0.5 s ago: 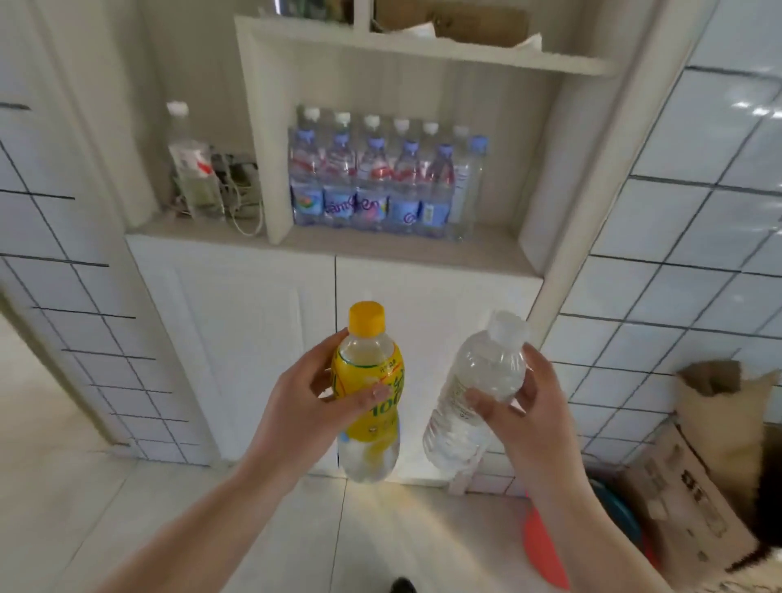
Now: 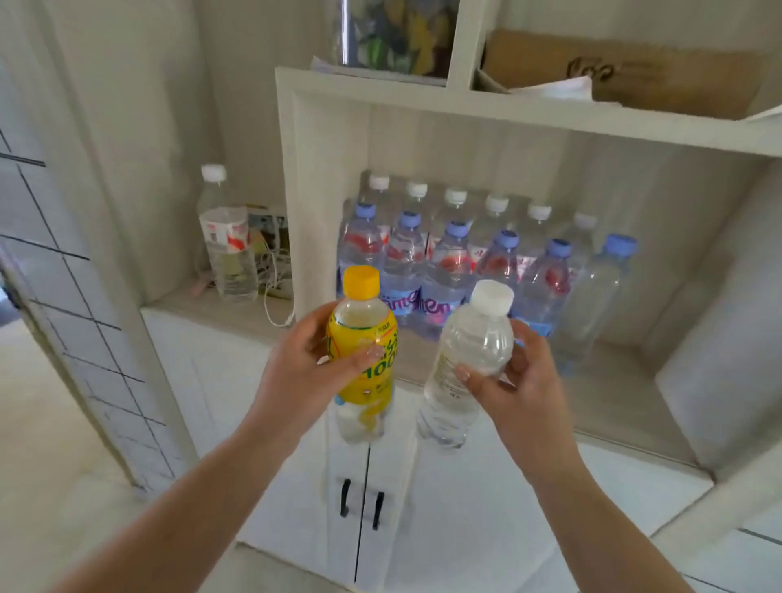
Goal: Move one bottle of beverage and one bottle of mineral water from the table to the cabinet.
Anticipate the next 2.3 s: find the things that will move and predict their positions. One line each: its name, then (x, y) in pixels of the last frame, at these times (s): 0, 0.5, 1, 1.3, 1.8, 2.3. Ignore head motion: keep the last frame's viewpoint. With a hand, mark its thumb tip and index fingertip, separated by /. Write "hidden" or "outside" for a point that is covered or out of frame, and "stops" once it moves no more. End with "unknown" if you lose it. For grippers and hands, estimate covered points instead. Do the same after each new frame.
yellow-labeled beverage bottle with yellow cap: (362, 357) (364, 283) (364, 282) (366, 283) (359, 274) (346, 266)
clear water bottle with white cap and white label: (466, 366) (423, 285) (414, 289) (419, 299) (410, 296) (394, 282)
left hand: (378, 355)/(365, 305) (381, 280)/(365, 252) (377, 281)/(363, 253) (373, 310)/(352, 273) (378, 342)/(346, 291) (361, 325)/(330, 283)
right hand: (451, 375)/(486, 329) (411, 291)/(438, 256) (397, 304)/(426, 260) (405, 337)/(432, 293) (396, 344)/(414, 308) (381, 329)/(396, 295)

